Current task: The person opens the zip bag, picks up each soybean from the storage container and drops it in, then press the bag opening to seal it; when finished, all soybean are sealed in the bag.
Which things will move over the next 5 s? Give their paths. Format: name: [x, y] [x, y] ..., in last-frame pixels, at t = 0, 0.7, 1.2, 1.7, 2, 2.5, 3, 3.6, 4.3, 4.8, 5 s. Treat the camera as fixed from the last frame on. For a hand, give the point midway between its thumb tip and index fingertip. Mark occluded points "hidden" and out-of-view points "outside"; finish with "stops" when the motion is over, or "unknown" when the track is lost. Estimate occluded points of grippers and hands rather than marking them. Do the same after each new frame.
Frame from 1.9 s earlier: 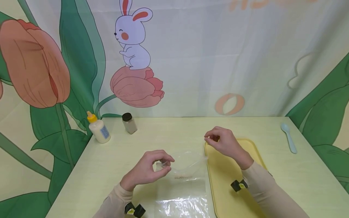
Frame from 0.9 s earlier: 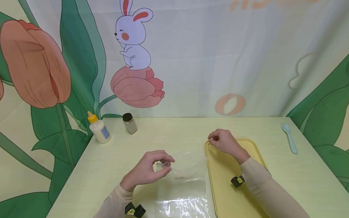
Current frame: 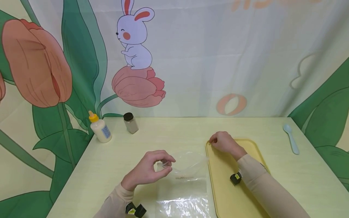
soybean: hidden [210, 144] [211, 143] [209, 141] [208, 142] [207, 143] [205, 145] [202, 153] [201, 155] [198, 156] [198, 156]
right hand: [209, 140] [208, 141] [208, 140] [207, 140] [206, 141] [206, 142] [204, 145] [201, 152] [200, 153] [197, 154] [197, 154]

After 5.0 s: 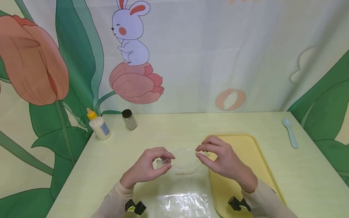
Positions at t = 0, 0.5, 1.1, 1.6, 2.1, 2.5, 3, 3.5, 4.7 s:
right hand: [195, 150] [198, 147] [203, 139] [203, 134] stops

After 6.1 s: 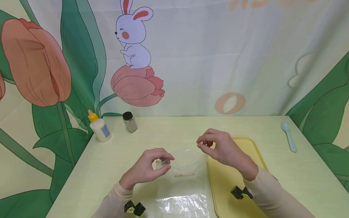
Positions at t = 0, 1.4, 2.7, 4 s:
clear plastic zip bag: [183, 184] [183, 184] [184, 178] [187, 173]
left hand: [172, 159] [172, 159] [170, 151] [198, 145]
right hand: [196, 143] [194, 147] [203, 149] [206, 147]

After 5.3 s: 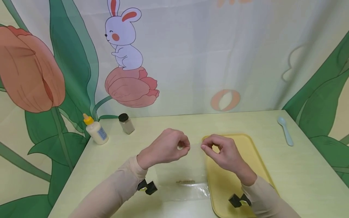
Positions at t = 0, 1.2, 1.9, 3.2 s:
left hand: [186, 146] [155, 148] [156, 143] [164, 134]
right hand: [200, 145] [203, 144] [200, 139] [196, 133]

